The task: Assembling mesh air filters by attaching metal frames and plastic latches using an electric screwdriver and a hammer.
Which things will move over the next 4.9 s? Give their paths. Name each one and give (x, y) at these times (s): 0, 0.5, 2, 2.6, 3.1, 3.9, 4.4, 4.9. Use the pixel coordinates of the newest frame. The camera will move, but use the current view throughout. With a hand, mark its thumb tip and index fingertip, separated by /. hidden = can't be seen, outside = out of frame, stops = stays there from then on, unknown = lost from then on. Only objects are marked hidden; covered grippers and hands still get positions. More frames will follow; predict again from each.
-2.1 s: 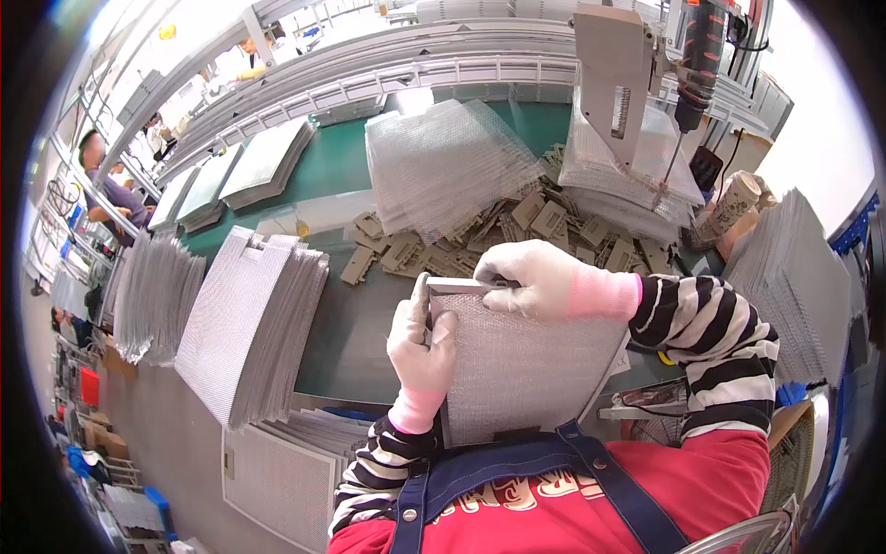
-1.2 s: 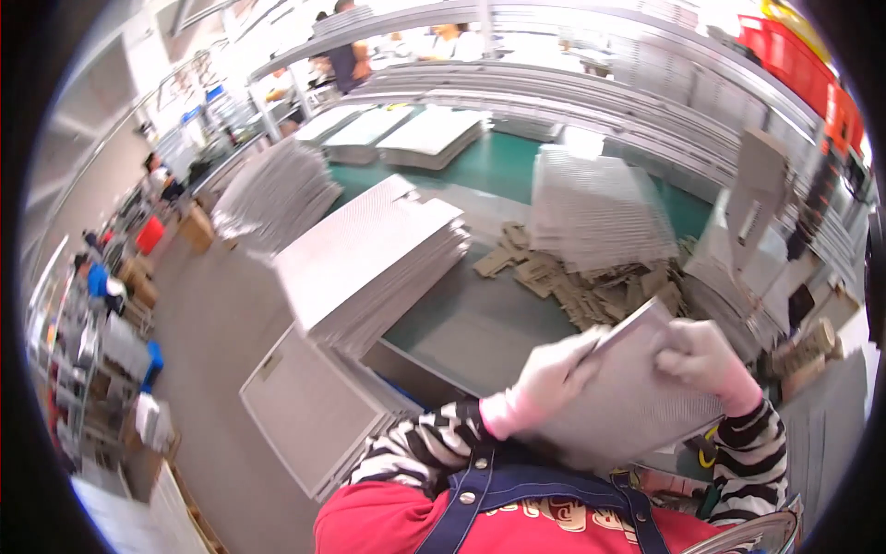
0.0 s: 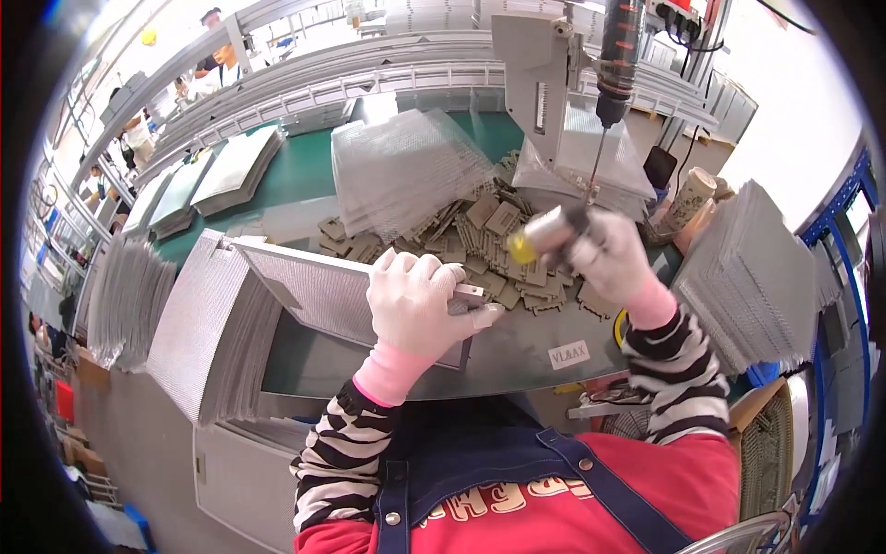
framed metal mesh filter: (346, 298) (347, 296) (389, 279) (381, 285) (380, 287) (379, 355) (512, 349) (491, 361)
small hammer: (574, 233) (520, 245) (562, 331) stops
electric screwdriver with screw feeder: (617, 62) (617, 62) (556, 57) (560, 112) (555, 101) (615, 117) (659, 134) (524, 98)
left hand: (487, 305)/(455, 284) (494, 308)/(458, 273) (535, 264)/(528, 249) (535, 271)/(523, 270) (531, 269)/(527, 258) (236, 314)/(236, 301) (326, 329)/(338, 300) (483, 320)/(460, 297)
right hand: (556, 252)/(533, 241) (516, 271)/(494, 253) outside (598, 7)/(550, 16) (625, 71)/(545, 44) (611, 79)/(598, 80) (666, 94)/(652, 94) (547, 10)/(503, 31)

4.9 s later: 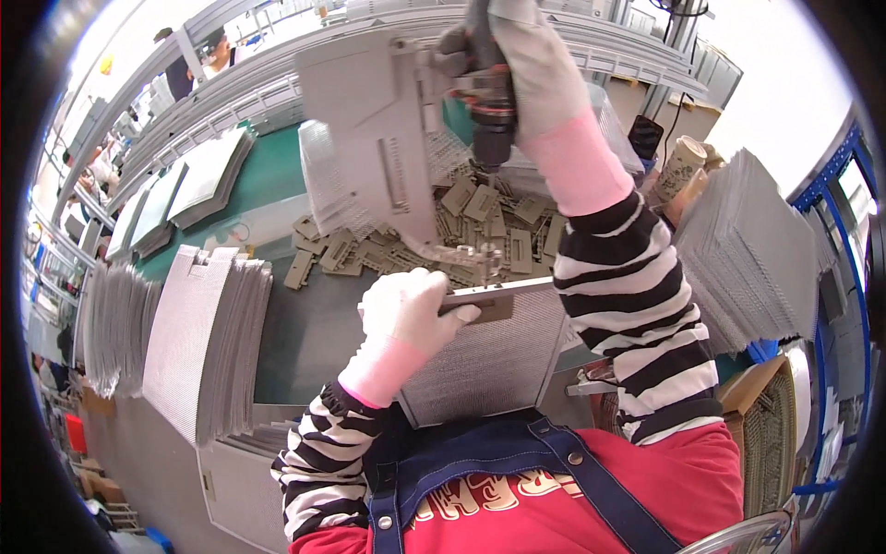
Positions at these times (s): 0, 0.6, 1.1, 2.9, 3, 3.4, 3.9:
framed metal mesh filter: (482, 353) (490, 370) (496, 370) (298, 359) (189, 368) (243, 513) (221, 498)
electric screwdriver with screw feeder: (490, 76) (518, 92) (534, 96) (583, 24) stops
notched metal mesh sheets: hidden hidden hidden hidden hidden (184, 343) (199, 318)
left hand: (466, 318)/(440, 296) (512, 335)/(480, 324) (513, 340)/(492, 322) (204, 405)/(214, 400) (136, 442)/(141, 423) outside/(211, 553) (183, 295)/(158, 282)
right hand: outside/(461, 4) outside outside/(520, 6) (602, 122)/(602, 108) (596, 134)/(593, 119) (419, 156)/(425, 125) (592, 133)/(602, 124)

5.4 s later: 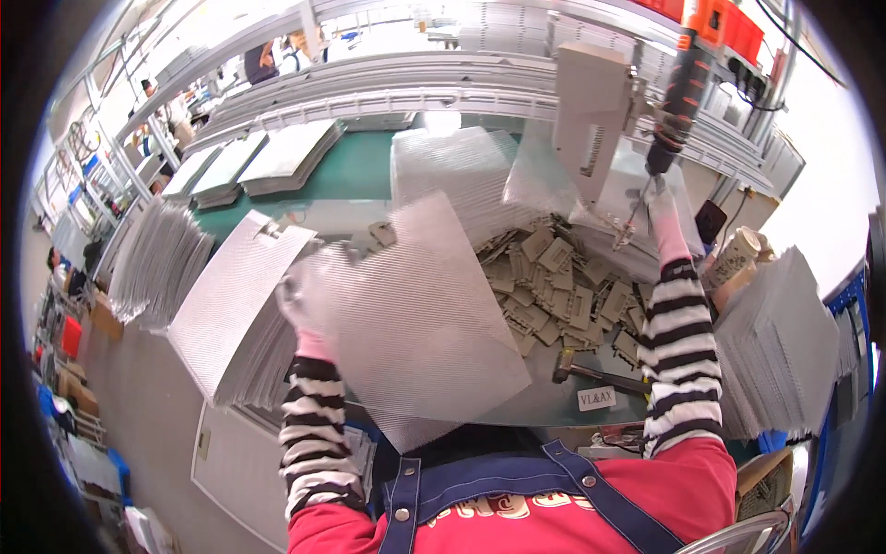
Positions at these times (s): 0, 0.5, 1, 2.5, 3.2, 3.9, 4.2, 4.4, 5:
notched metal mesh sheets: (422, 325) (415, 350) (410, 341) (407, 356) (409, 349) (418, 335) (410, 336) (424, 338) (422, 343)
left hand: (281, 273)/(314, 244) (285, 269)/(333, 249) (275, 270)/(317, 248) (283, 285)/(327, 267) (282, 264)/(337, 253) (288, 272)/(313, 249) (270, 288)/(315, 253) (279, 280)/(331, 248) (295, 265)/(339, 253)
right hand: (640, 194)/(644, 168) (496, 355)/(494, 323) (501, 349)/(502, 310) (527, 255)/(537, 232) (490, 348)/(485, 315) (486, 349)/(495, 323) (662, 234)/(671, 225) (662, 225)/(686, 215) (697, 211)/(696, 198)

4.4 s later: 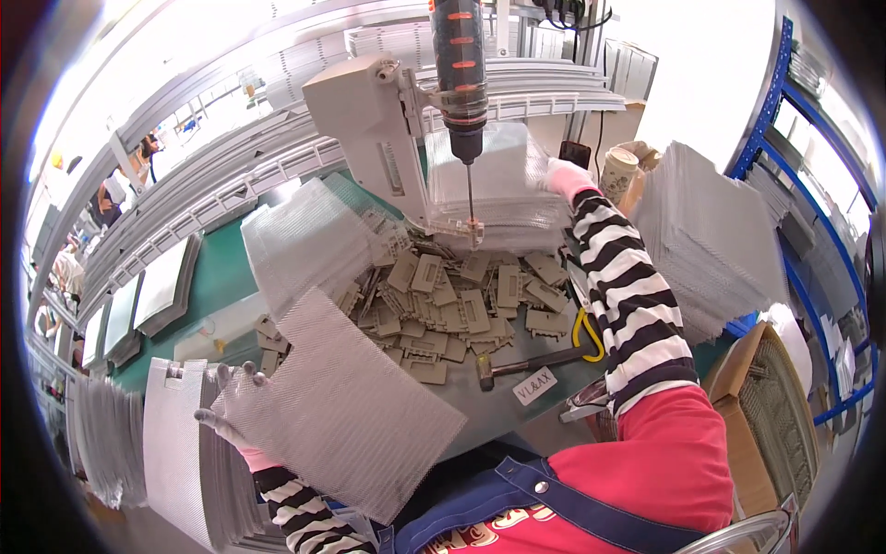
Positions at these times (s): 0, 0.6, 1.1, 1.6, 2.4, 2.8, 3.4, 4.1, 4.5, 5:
notched metal mesh sheets: (346, 409) (346, 416) (345, 423) (345, 421) hidden hidden (357, 415) (358, 446) (404, 456) (427, 433)
left hand: (197, 419)/(223, 369) (202, 399)/(232, 370) (202, 400)/(228, 364) (203, 396)/(243, 356) unknown
right hand: (528, 188)/(551, 165) (560, 158)/(555, 145) (435, 385)/(416, 364) (444, 397)/(425, 379) (762, 247)/(785, 229) (802, 225)/(808, 211) (450, 400)/(437, 365) (467, 408)/(450, 378) (477, 420)/(459, 402) (525, 463)/(524, 456)

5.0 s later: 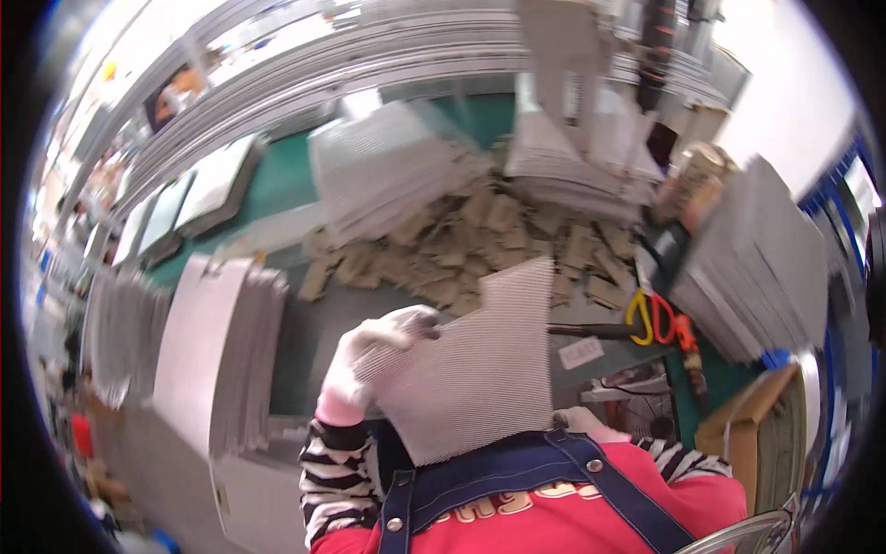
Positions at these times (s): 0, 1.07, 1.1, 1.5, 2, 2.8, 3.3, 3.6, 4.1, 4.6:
notched metal mesh sheets: (471, 374) (476, 375) (479, 375) (480, 373) (445, 395) (465, 366) (463, 363) (463, 364) (459, 355) (475, 360)
beige plastic latch: hidden hidden hidden hidden hidden (454, 236) (452, 268) (453, 269) (449, 264) (458, 289)
left hand: (367, 407)/(407, 344) (380, 411)/(425, 344) (379, 414)/(425, 347) (369, 410)/(424, 347) (372, 398)/(423, 341) (330, 327)/(398, 293) (384, 310)/(378, 251) (414, 310)/(409, 297) (405, 299)/(408, 289) (408, 308)/(408, 289)
right hand: (547, 430)/(546, 423) (549, 257)/(552, 251) (551, 256)/(554, 250) (549, 263)/(558, 257) (583, 294)/(583, 283) (478, 234)/(479, 237) (477, 257)/(476, 257) (477, 254)/(477, 256) (471, 243)/(465, 249) (478, 273)/(481, 263)

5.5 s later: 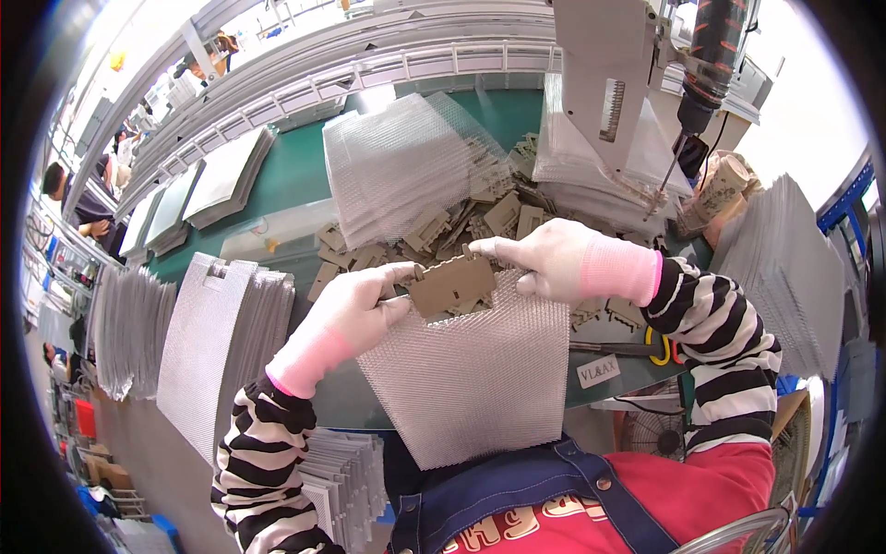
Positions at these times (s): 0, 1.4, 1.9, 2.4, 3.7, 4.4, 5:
notched metal mesh sheets: (471, 371) (467, 381) (474, 382) (475, 389) (455, 399) (467, 406) (462, 415)
beige plastic latch: (451, 285) (464, 314) (471, 315) (479, 312) (473, 343) (487, 351) (491, 363)
long metal frame strip: hidden hidden hidden hidden (387, 338) (424, 345) (434, 358)
left hand: (408, 304)/(412, 275) (394, 324)/(397, 283) (358, 334)/(365, 320) (362, 313)/(384, 314) (383, 355)/(376, 338) (385, 367)/(354, 327) (376, 390)/(340, 347)
right hand: (529, 280)/(494, 251) (486, 313)/(456, 291) (475, 42)/(473, 36) (466, 21)/(463, 7) (477, 327)/(433, 307) (493, 337)/(459, 318) (534, 338)/(503, 323)

